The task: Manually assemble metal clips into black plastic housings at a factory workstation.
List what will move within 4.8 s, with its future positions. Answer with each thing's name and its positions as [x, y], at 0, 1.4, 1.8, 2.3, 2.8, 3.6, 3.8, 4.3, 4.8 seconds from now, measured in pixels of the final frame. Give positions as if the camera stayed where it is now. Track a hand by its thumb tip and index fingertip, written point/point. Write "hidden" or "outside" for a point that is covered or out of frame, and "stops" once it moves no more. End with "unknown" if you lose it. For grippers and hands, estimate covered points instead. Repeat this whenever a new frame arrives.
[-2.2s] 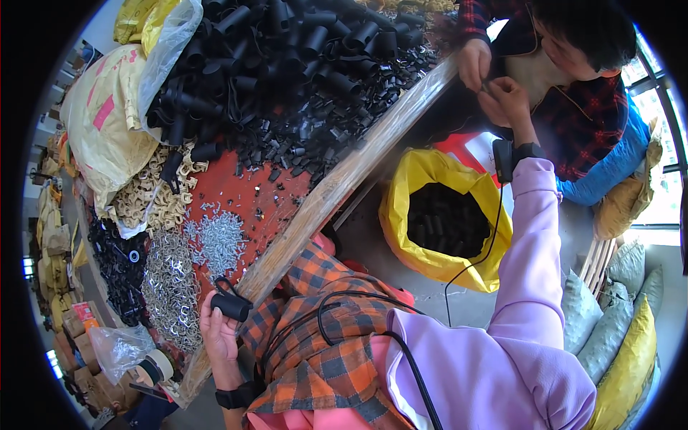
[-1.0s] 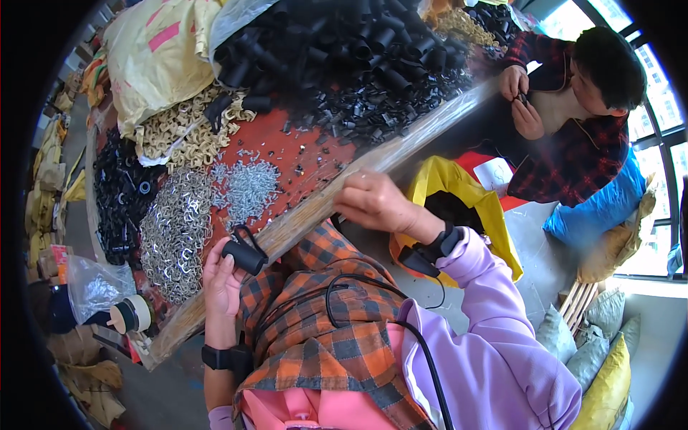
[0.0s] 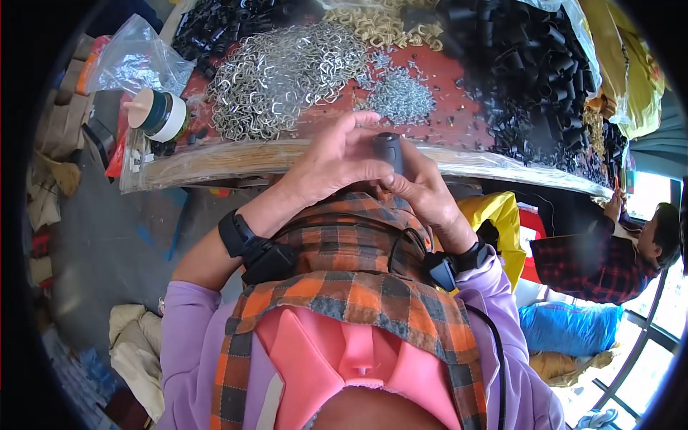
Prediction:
black plastic insert with stem: hidden [315, 34] [336, 120] [357, 123] [375, 119] [373, 127] [364, 123] [312, 119] [309, 111]
left hand: [388, 165]/[384, 121] [304, 20]/[305, 25] [320, 116]/[341, 108] [346, 124]/[362, 114] [361, 120]/[376, 120] [364, 134]/[376, 136] [349, 127]/[366, 127] [297, 124]/[313, 124] [297, 115]/[311, 115]
right hand: [384, 178]/[378, 147] [447, 86]/[445, 80] [445, 101]/[437, 92] [443, 104]/[439, 97] [417, 125]/[420, 119] [377, 143]/[379, 136] [375, 138]/[376, 130] [338, 110]/[337, 101] [341, 109]/[341, 100]

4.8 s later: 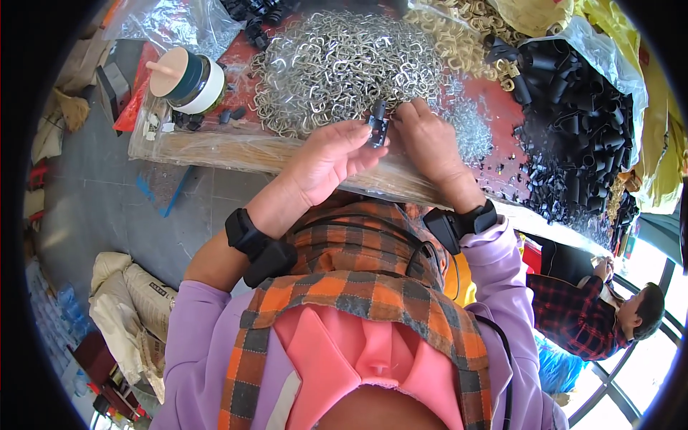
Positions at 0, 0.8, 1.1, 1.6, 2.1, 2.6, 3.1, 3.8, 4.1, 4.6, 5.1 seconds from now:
black plastic insert with stem: [377, 126] [376, 122] [373, 119] [370, 115] [389, 118] [398, 121] [403, 129] [420, 160] [421, 165] [406, 152] [399, 142]
bent silver metal clip: hidden hidden hidden [389, 124] [404, 134] [406, 138] hidden hidden hidden hidden hidden
left hand: [363, 128]/[376, 130] [359, 125]/[372, 125] [360, 124]/[372, 125] [354, 122]/[365, 120] [374, 124]/[386, 121] [386, 132]/[396, 125] [393, 135]/[404, 134] [403, 160]/[418, 163] [404, 166]/[418, 169] [395, 157]/[407, 155] [386, 144]/[397, 141]
right hand: [401, 124]/[405, 115] [402, 118]/[410, 109] [397, 117]/[405, 108] [400, 117]/[402, 120] [415, 129]/[409, 140] [409, 144]/[411, 146] [435, 141]/[435, 142] [433, 179]/[438, 176] [431, 184]/[437, 180] [466, 140]/[466, 128] [488, 101]/[489, 91]

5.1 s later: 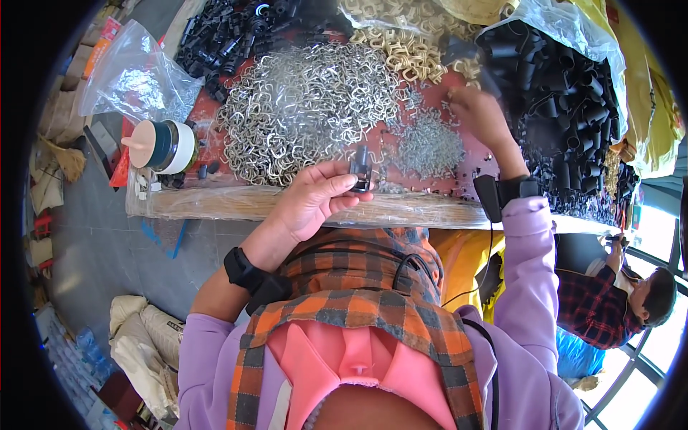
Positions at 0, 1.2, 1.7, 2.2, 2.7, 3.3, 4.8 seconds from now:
black plastic insert with stem: [360, 171] [394, 183] [392, 187] [389, 184] [386, 187] [397, 186] [411, 189]
small black plastic button: hidden hidden hidden hidden hidden [421, 199] [408, 192]
left hand: [347, 176]/[360, 169] [378, 187]/[388, 181] [379, 192]/[389, 188] [379, 188]/[389, 188] [378, 192]/[388, 191] [386, 193]/[395, 187] [402, 192]/[407, 190]
right hand: [454, 105]/[454, 94] [409, 193]/[410, 185] [419, 185]/[424, 159] [507, 167]/[508, 159] [501, 167]/[503, 160] [428, 196]/[416, 176] [561, 182]/[572, 182]

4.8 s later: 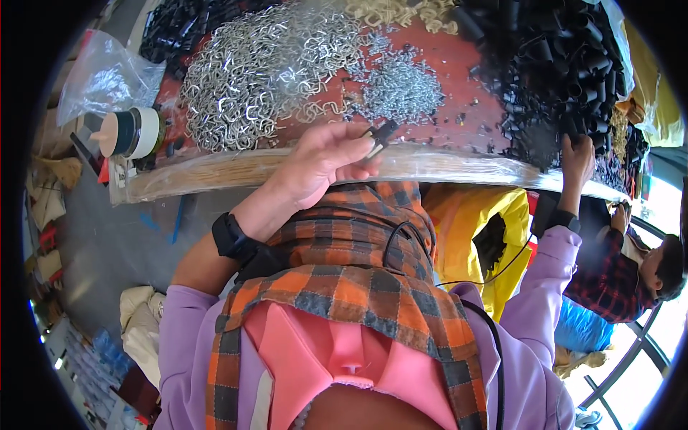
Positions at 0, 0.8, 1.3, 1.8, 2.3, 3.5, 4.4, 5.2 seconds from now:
black plastic insert with stem: [378, 137] [361, 141] [359, 132] [357, 156] hidden hidden hidden hidden
black cylindrical housing with strap: hidden [466, 76] [456, 111] [386, 158] [382, 172] [391, 175] [404, 188] [486, 209]
left hand: [367, 141]/[377, 139] [344, 138]/[354, 139] [337, 132]/[352, 127] [342, 157]/[353, 152] [356, 160]/[360, 155] [383, 186]/[392, 131] [390, 187]/[396, 135] [392, 176]/[394, 126]
right hand: [564, 135]/[576, 136] [489, 100]/[489, 69] [450, 117]/[457, 90] [373, 180]/[373, 134] [373, 187]/[371, 150] [388, 207]/[368, 149] [418, 207]/[391, 148] [504, 209]/[485, 181]

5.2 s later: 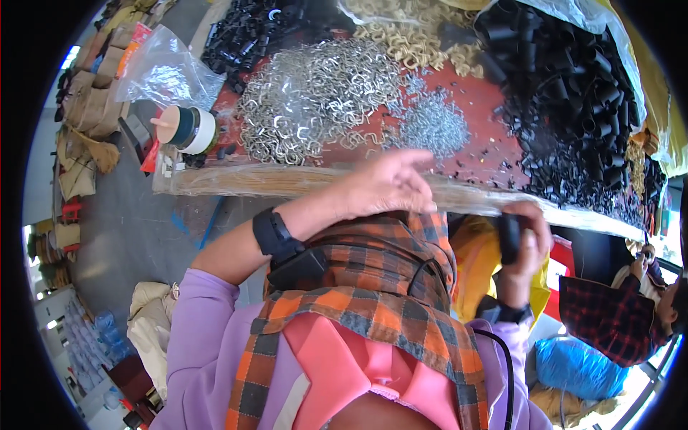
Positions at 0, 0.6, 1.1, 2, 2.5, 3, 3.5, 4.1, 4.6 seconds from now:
black plastic insert with stem: hidden [305, 30] [348, 78] [410, 170] [399, 156] [416, 165] [420, 169] [408, 172] [390, 166]
left hand: [425, 203]/[429, 160] [303, 37]/[298, 27] [335, 61]/[355, 65] [424, 183]/[421, 175] [421, 165]/[416, 171] [407, 158]/[424, 159] [408, 169]/[424, 167] [400, 183]/[413, 177] [380, 176]/[395, 172]
right hand: [524, 235]/[508, 213] [544, 227]/[549, 222] [482, 164]/[481, 156] [434, 178]/[421, 179] [425, 177]/[417, 180] [426, 181]/[428, 178] [421, 186]/[422, 182] [411, 190]/[412, 186] [395, 184]/[396, 176]

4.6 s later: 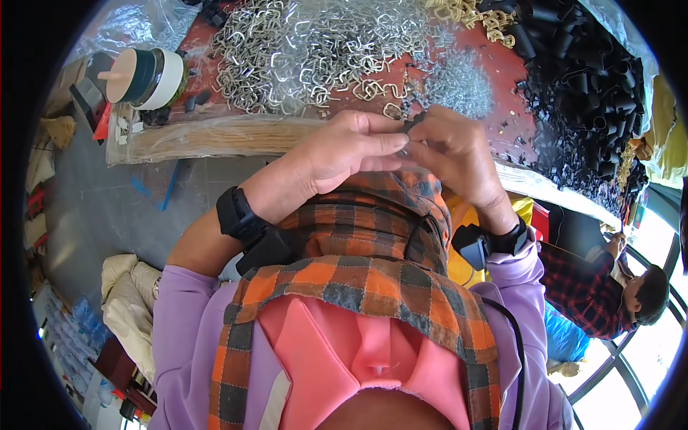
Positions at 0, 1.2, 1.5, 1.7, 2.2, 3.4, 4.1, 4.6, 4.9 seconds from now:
black plastic insert with stem: [412, 125] [356, 86] [375, 79] [388, 86] [408, 95] [351, 82] [358, 84] [400, 104] [406, 108]
left hand: [401, 136]/[414, 130] [344, 96]/[357, 89] [358, 89]/[376, 82] [372, 94]/[391, 85] [393, 109]/[407, 94] [338, 86]/[350, 77] [342, 93]/[354, 83] [381, 106]/[392, 100] [392, 113]/[400, 107]
right hand: [415, 145]/[418, 137] [397, 86]/[400, 79] [412, 93]/[407, 102] [416, 102]/[414, 115] [427, 115]/[426, 118] [428, 113]/[427, 107] [419, 87]/[419, 80] [414, 124]/[415, 115] [415, 129]/[417, 119]

